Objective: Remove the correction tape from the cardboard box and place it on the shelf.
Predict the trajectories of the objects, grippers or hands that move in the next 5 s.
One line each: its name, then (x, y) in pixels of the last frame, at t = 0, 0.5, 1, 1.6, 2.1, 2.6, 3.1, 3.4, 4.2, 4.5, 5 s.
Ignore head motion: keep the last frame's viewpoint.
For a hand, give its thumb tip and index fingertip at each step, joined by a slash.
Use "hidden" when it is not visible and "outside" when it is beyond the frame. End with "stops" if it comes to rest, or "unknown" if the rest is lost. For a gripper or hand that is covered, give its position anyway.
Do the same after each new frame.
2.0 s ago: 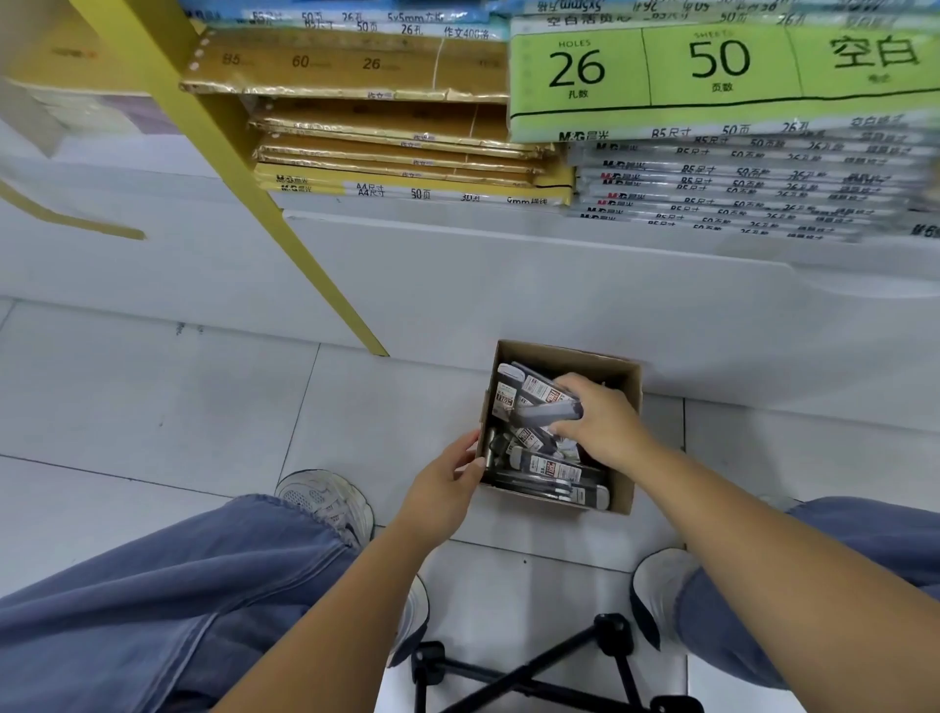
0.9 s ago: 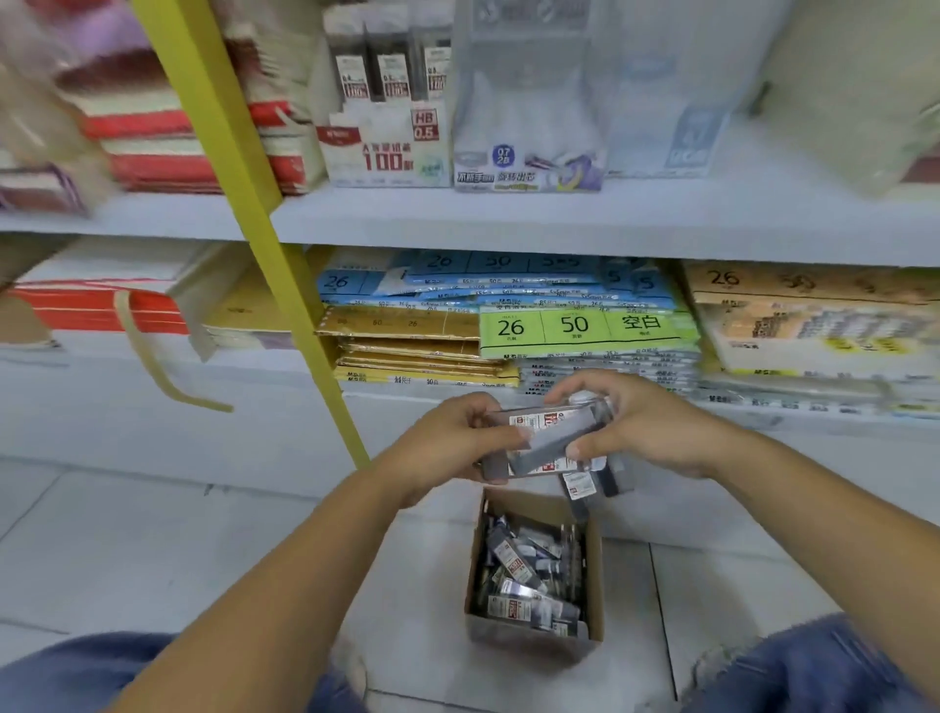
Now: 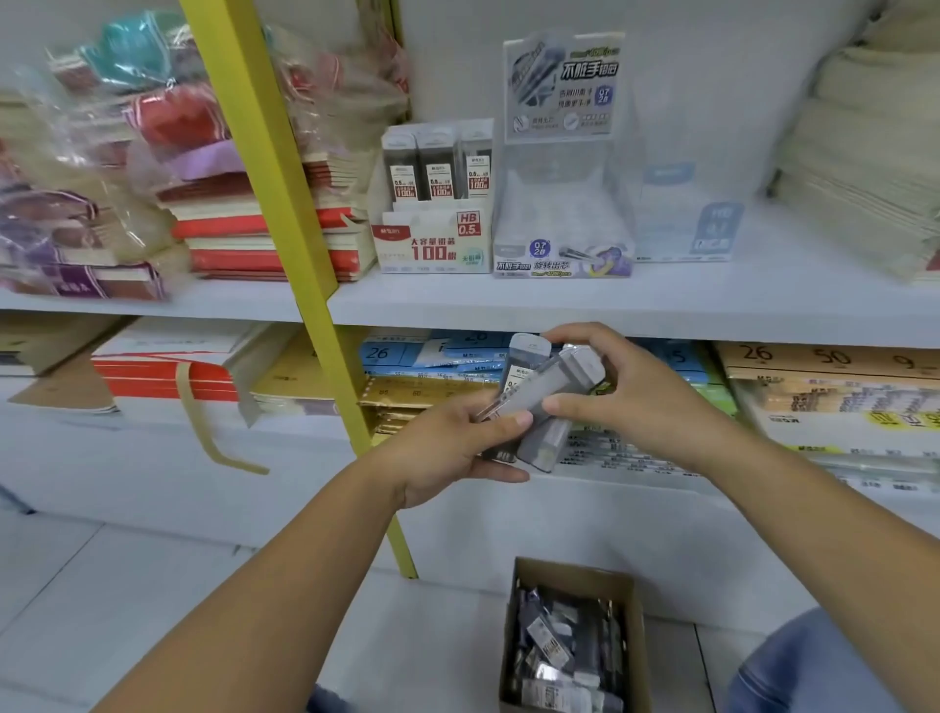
bunch of clear pencil lead cases: (538, 403) (524, 416) (478, 340) (385, 238) (373, 215) (375, 219) (374, 217) (372, 216) (349, 213) (360, 213) (360, 223)
clear pencil lead case: hidden hidden (515, 314) (469, 177) (474, 116) (476, 170) hidden hidden hidden hidden hidden
clear pencil lead case: hidden hidden hidden hidden hidden hidden (413, 214) (428, 207) (466, 127) (471, 154) (447, 160)
clear pencil lead case: hidden hidden hidden hidden hidden hidden hidden hidden (354, 207) (368, 208) (383, 204)
left hand: (534, 415)/(546, 400) (526, 427)/(538, 411) (493, 362)/(495, 346) (423, 264)/(413, 239) (401, 240)/(382, 214) (401, 242)/(384, 218) (400, 239)/(391, 213) (397, 236)/(407, 218) (372, 231)/(384, 232) (370, 238)/(382, 222) (383, 236)/(387, 221)
right hand: (542, 406)/(542, 337) (536, 422)/(532, 360) (521, 312)/(538, 250) (481, 139)/(477, 108) (473, 88)/(472, 46) (471, 126)/(460, 118) (428, 138)/(409, 121) (435, 151)/(421, 137) (475, 97)/(441, 68) (473, 119)/(446, 98) (429, 114)/(408, 105)

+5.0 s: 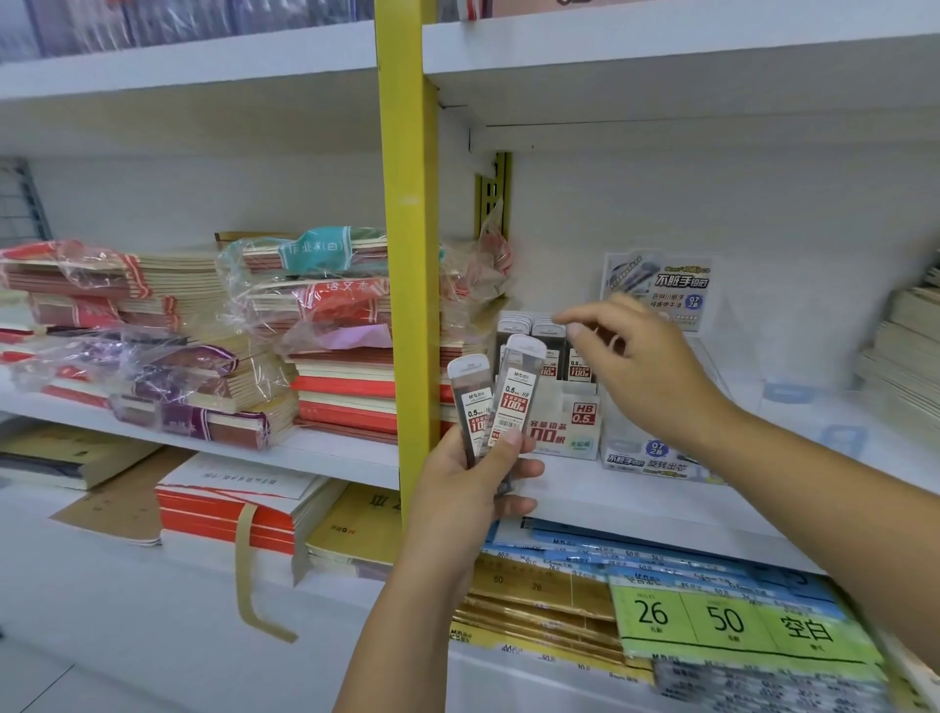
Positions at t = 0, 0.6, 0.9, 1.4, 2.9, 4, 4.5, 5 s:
clear pencil lead case: (514, 394) (597, 312) (588, 339) (581, 356) hidden hidden hidden hidden
left hand: (512, 425)/(514, 409) (493, 416)/(516, 413) (488, 419)/(511, 413) (497, 418)/(522, 422) (527, 459)/(530, 405) outside outside outside
right hand: (569, 323)/(548, 312) (611, 286)/(611, 270) (598, 314)/(591, 300) (590, 328)/(587, 319) (523, 332)/(514, 303) outside outside outside

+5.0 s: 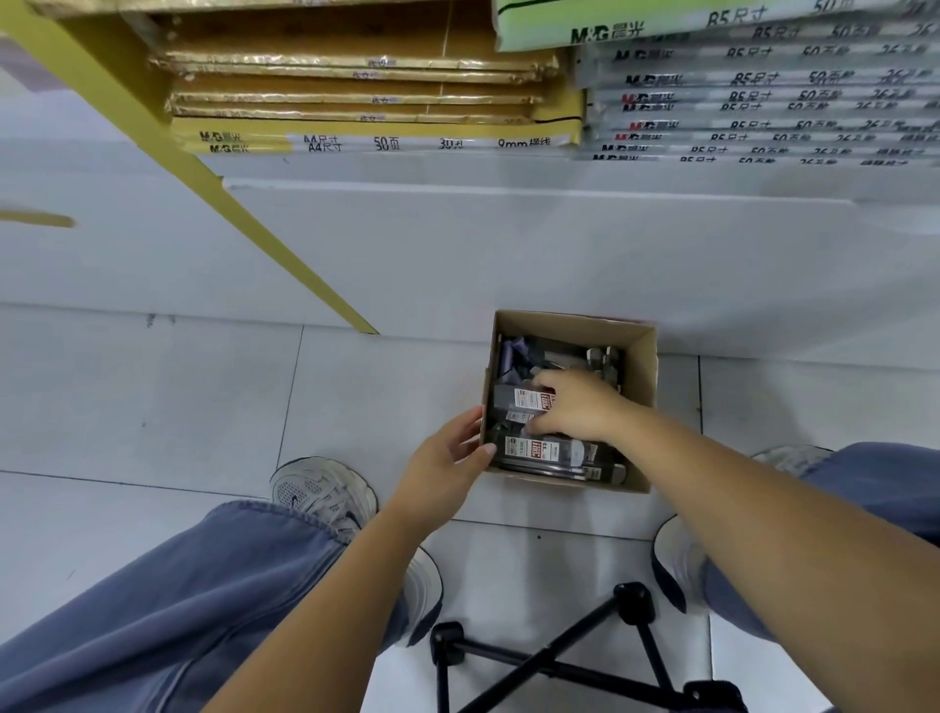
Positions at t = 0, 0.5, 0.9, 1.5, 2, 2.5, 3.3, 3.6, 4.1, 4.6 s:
bunch of clear pencil lead cases: (529, 398) (531, 420) (538, 407) (555, 376) (558, 326) hidden hidden hidden hidden hidden
left hand: (486, 447)/(488, 405) (488, 446)/(486, 406) (489, 449)/(488, 409) (511, 437)/(487, 387) (560, 373)/(550, 322) unknown
right hand: (521, 432)/(525, 390) (533, 462)/(522, 397) (532, 443)/(537, 382) (543, 399)/(561, 336) (533, 361)/(567, 259) unknown

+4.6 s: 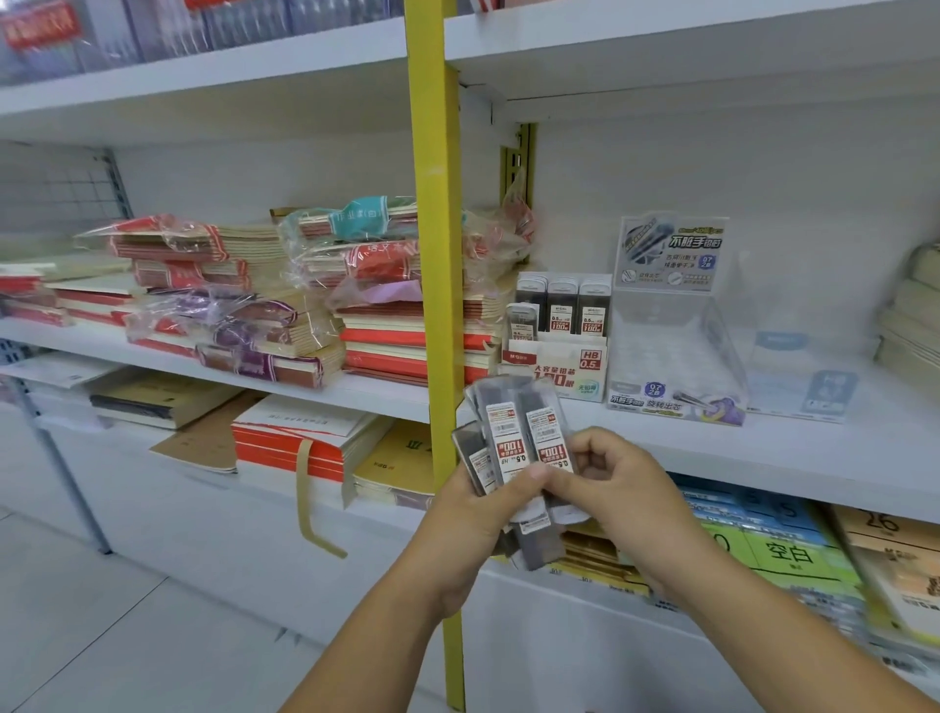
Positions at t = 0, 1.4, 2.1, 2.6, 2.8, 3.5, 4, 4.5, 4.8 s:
bunch of clear pencil lead cases: (514, 459) (421, 373) (473, 390) (466, 392) (458, 387) (473, 395) (507, 407) (451, 387) (433, 374)
clear pencil lead case: hidden hidden hidden (556, 273) (529, 292) (525, 313) stops
clear pencil lead case: hidden hidden hidden hidden hidden (476, 381) (542, 407) (532, 420) (527, 419)
left hand: (545, 460)/(540, 433) (450, 368)/(447, 340) (505, 388)/(504, 363) (491, 383)/(491, 359) (482, 388)/(489, 370) (505, 404)/(494, 384) (540, 410)/(539, 401) (491, 397)/(479, 380) (471, 377)/(460, 359)
right hand: (532, 466)/(535, 449) (522, 297)/(516, 285) (515, 352)/(507, 340) (579, 248)/(578, 240) (536, 263)/(530, 253) (529, 308)/(512, 299) (546, 377)/(561, 348) (554, 414)/(530, 385) (529, 423)/(505, 344)

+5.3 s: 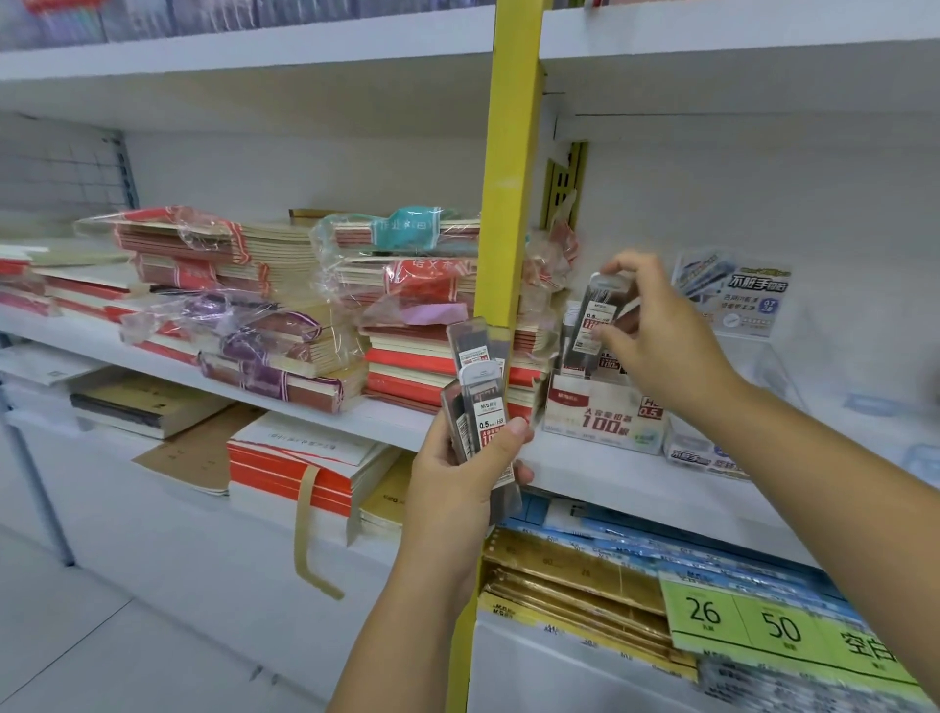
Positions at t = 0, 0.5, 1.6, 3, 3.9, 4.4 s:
bunch of clear pencil lead cases: (482, 412) (508, 429) (543, 435) (516, 438) (561, 489) (538, 459)
clear pencil lead case: (595, 323) (576, 350) stops
clear pencil lead case: hidden hidden (640, 479) (613, 355) (635, 355) (635, 355)
clear pencil lead case: hidden hidden hidden hidden (622, 442) (614, 510)
left hand: (528, 424)/(510, 394) (547, 441)/(541, 417) (596, 442)/(592, 404) (552, 435)/(544, 412) (611, 474)/(610, 451) (572, 447)/(586, 450)
right hand: (590, 328)/(599, 274) (603, 342)/(593, 301) (643, 499)/(608, 427) (623, 338)/(626, 318) (655, 423)/(666, 401) (611, 508)/(615, 477)

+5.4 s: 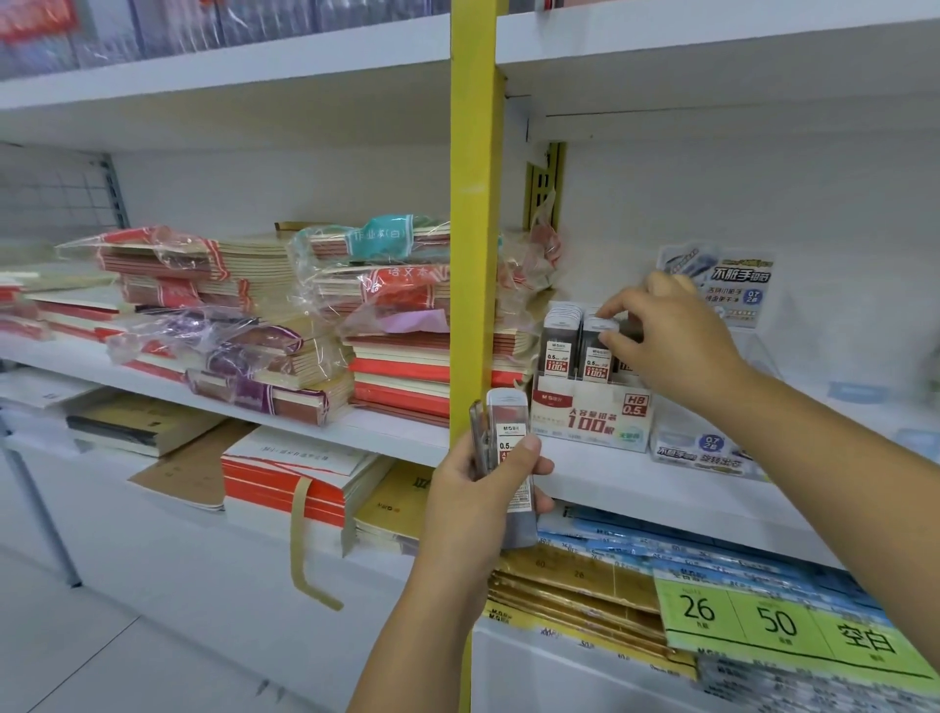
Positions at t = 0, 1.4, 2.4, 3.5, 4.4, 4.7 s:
bunch of clear pencil lead cases: (505, 456) (523, 441) (533, 463) (622, 455) (605, 336) (597, 353)
clear pencil lead case: (513, 463) (634, 311) (632, 352) (654, 353) hidden hidden
left hand: (538, 434)/(533, 420) (550, 452)/(567, 457) (545, 457)/(554, 450) (580, 421)/(602, 391) (577, 435)/(575, 378) (577, 434)/(577, 377)
right hand: (599, 330)/(600, 310) (657, 289)/(654, 275) (620, 338)/(615, 296) (612, 456)/(589, 391) (598, 332)/(604, 289) (605, 331)/(601, 308)

